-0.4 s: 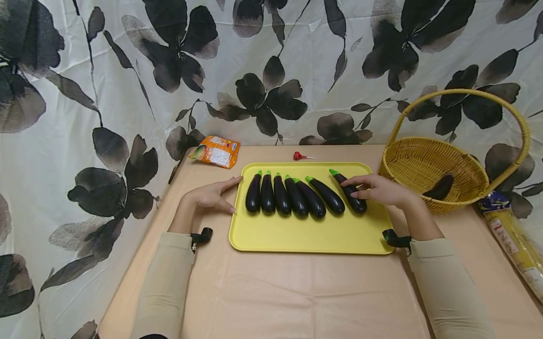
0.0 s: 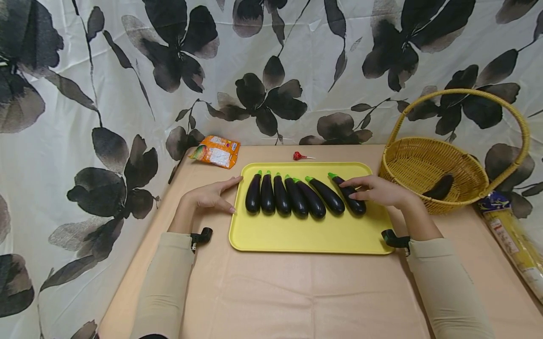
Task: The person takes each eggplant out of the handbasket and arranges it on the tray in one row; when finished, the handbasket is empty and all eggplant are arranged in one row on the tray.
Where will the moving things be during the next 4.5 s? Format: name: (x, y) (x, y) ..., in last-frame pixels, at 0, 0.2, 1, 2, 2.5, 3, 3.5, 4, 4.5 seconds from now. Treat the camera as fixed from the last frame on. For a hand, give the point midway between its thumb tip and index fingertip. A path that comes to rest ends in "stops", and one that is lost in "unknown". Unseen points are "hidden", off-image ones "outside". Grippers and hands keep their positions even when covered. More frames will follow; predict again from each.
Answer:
right hand: (344, 192) (343, 193) (340, 193) (346, 181) (381, 162) (405, 161) (422, 171) (427, 175) (426, 178)

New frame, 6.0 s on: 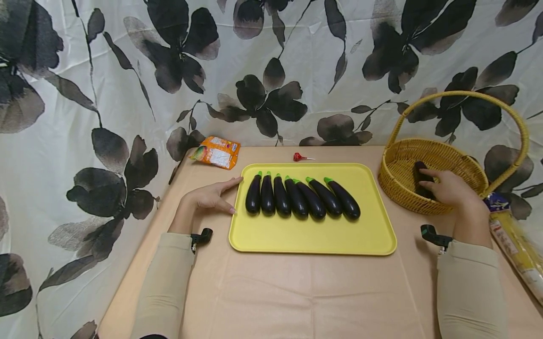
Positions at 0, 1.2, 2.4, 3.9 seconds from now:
dark eggplant with purple stem: (423, 181) (427, 160) (372, 185) hidden
right hand: (422, 175) (429, 161) (369, 186) unknown

